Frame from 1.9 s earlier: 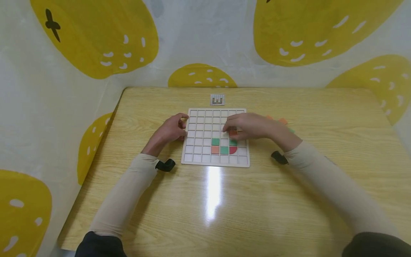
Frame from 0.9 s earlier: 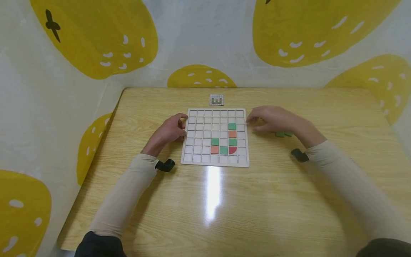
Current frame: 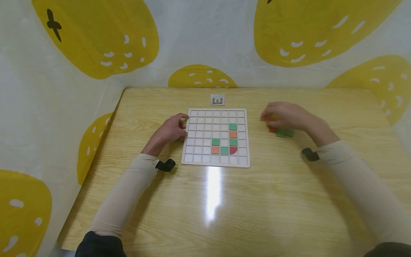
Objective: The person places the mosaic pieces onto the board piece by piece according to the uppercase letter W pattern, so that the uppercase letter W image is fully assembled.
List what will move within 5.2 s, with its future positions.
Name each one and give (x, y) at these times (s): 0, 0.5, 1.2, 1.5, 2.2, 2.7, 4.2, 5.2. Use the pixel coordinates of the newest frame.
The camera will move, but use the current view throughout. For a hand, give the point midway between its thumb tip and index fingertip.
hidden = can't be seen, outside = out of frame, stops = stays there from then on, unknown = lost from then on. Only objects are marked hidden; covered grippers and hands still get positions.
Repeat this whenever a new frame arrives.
orange square tile: (268, 119) (268, 120) (268, 120) (267, 120) (266, 120) (261, 119) (236, 123) (222, 129)
right hand: (270, 123) (272, 121) (271, 121) (271, 121) (271, 121) (266, 121) (242, 124) (227, 130)

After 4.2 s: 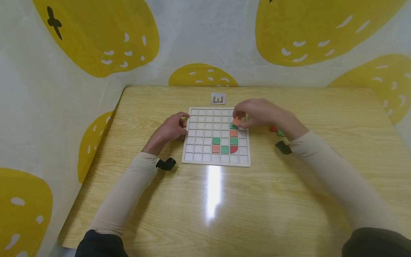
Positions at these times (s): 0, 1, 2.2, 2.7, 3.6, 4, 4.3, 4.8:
orange square tile: (237, 122) (223, 128) (217, 133) stops
right hand: (242, 123) (227, 129) (223, 133) (230, 131) (251, 129) (260, 126) (267, 126) (278, 126)

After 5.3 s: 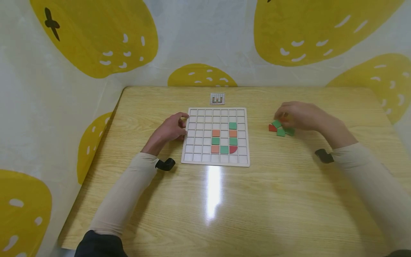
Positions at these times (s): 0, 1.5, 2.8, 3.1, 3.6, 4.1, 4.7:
orange square tile: (284, 121) (285, 122) (283, 121) (282, 120) (276, 118) (267, 116) (255, 116)
right hand: (285, 124) (291, 124) (289, 123) (289, 122) (282, 120) (272, 118) (261, 117)

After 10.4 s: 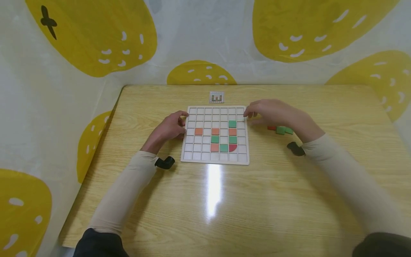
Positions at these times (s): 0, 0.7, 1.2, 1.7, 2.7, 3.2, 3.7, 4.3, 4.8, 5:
green square tile: (276, 122) (276, 122) (276, 122) (276, 122) (277, 122) (273, 120) (264, 119) (250, 120) (241, 123) (237, 124)
right hand: (253, 121) (276, 123) (284, 124) (282, 123) (284, 124) (281, 123) (271, 121) (256, 121) (247, 125) (243, 125)

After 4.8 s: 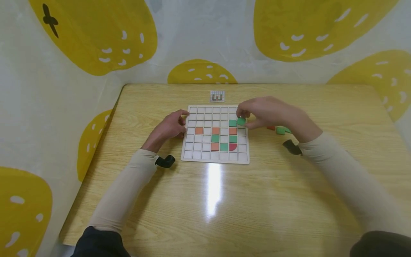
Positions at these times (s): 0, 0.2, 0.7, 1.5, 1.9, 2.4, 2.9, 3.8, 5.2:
green square tile: (241, 121) (237, 123) (227, 127) (215, 134) (210, 140) (206, 144) stops
right hand: (247, 123) (243, 124) (232, 129) (220, 136) (215, 143) (211, 146) (211, 147) (228, 138) (272, 125)

